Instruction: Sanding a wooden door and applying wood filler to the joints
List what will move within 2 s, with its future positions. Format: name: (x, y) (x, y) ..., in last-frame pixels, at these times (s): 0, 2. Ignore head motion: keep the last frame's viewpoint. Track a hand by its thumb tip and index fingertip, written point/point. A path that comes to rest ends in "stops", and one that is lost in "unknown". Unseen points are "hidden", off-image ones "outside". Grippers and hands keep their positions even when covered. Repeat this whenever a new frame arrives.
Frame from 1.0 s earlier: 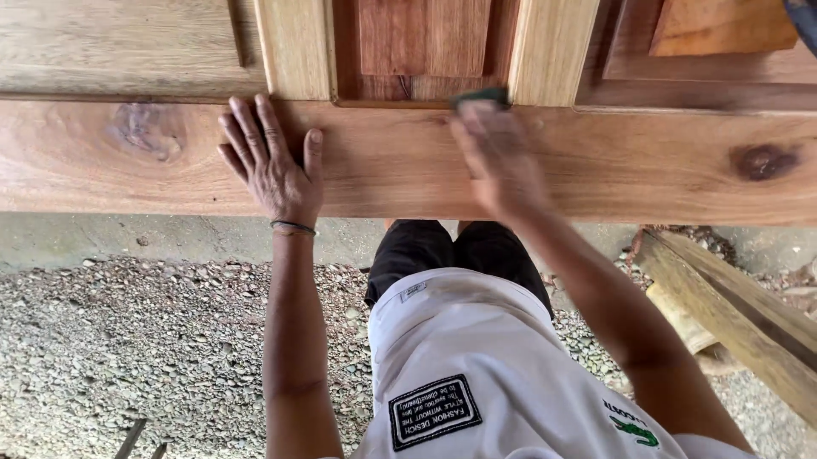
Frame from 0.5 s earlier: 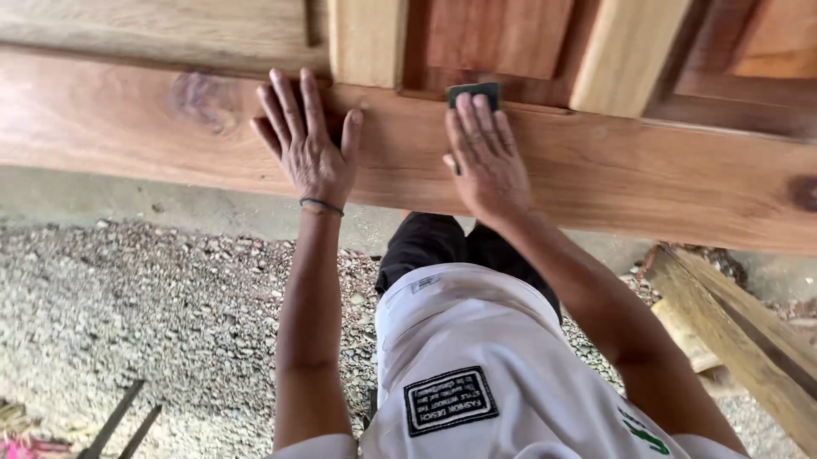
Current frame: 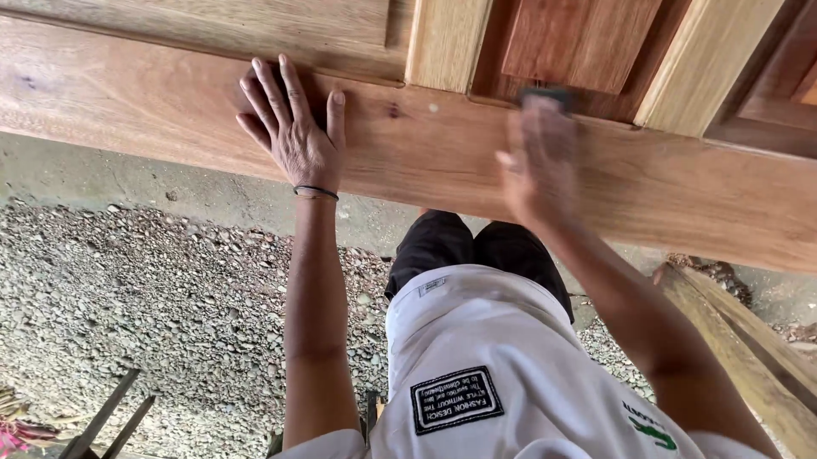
dark green sandpaper piece: (545, 99) (551, 145)
right hand: (514, 147)/(521, 119) (542, 136)/(528, 118)

